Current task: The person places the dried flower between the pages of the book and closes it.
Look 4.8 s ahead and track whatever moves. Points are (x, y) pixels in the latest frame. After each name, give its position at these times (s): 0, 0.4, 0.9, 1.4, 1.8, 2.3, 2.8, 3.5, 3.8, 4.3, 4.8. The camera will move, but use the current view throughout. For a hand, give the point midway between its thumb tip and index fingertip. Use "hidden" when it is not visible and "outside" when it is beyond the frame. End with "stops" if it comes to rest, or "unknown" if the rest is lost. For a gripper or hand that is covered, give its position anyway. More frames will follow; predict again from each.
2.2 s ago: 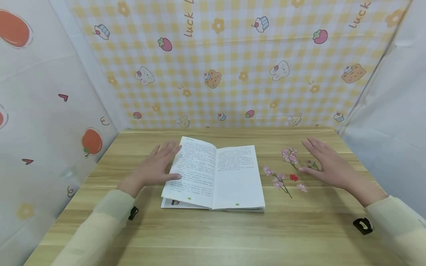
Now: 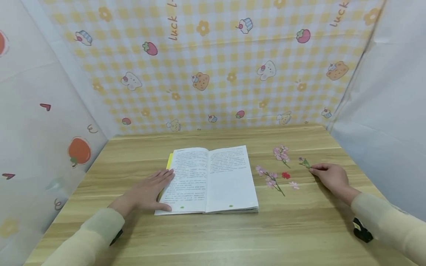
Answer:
green leafy dried sprig with purple bud: (305, 163) (305, 163) (311, 163) (309, 157) (296, 151) (269, 149) (242, 154) (218, 168) (214, 172) (214, 176) (215, 177)
right hand: (310, 169) (311, 168) (317, 166) (314, 161) (300, 156) (272, 158) (246, 166) (221, 177) (218, 180) (217, 182) (221, 180)

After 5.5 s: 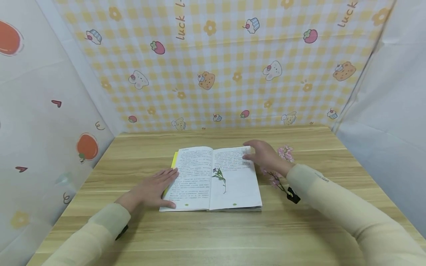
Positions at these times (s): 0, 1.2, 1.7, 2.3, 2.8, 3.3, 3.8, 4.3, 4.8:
right hand: (241, 152) (242, 156) (243, 157) (242, 151) (248, 151) (250, 159) (246, 163) (233, 164) (212, 174)

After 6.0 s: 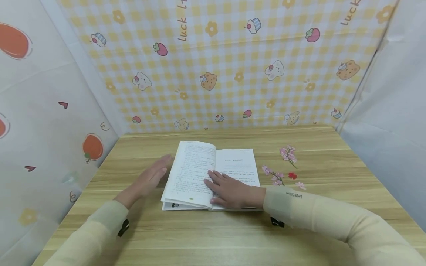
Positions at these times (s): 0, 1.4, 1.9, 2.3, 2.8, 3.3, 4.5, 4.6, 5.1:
left hand: (167, 164) (189, 185) (189, 186) unknown

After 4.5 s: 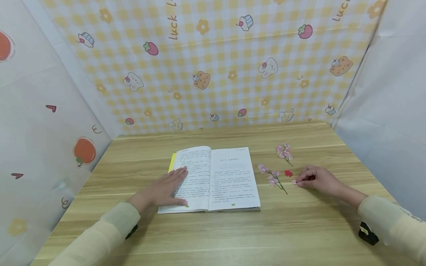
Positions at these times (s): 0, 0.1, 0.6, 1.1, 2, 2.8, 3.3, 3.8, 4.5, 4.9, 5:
small pale pink dried blossom: (297, 183) (297, 183) (297, 184) (297, 184) (276, 175) (232, 168) (218, 175) (214, 180) stops
right hand: (296, 184) (296, 184) (296, 184) (295, 184) (276, 172) (230, 166) (216, 174) (212, 179) (215, 177) (225, 166) (231, 159)

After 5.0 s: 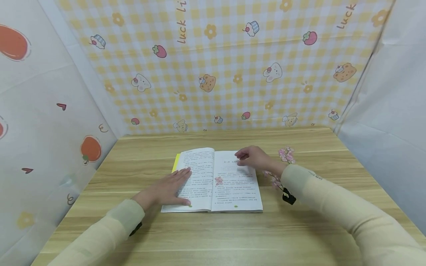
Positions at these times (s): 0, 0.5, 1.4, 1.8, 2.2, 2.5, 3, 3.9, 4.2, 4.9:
right hand: (235, 160) (241, 154) (242, 155) (241, 154) (242, 144) (242, 148) (217, 169) (203, 187) (201, 190) (197, 195)

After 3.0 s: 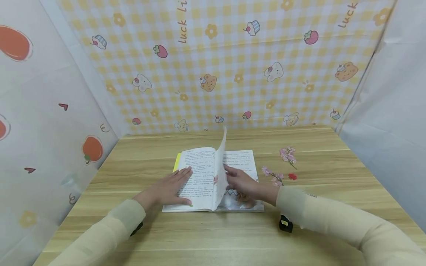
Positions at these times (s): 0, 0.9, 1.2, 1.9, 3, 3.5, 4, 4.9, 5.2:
right hand: (218, 169) (204, 187) (201, 189) (198, 195) (231, 175) (263, 165) (286, 168) (290, 175) (290, 176)

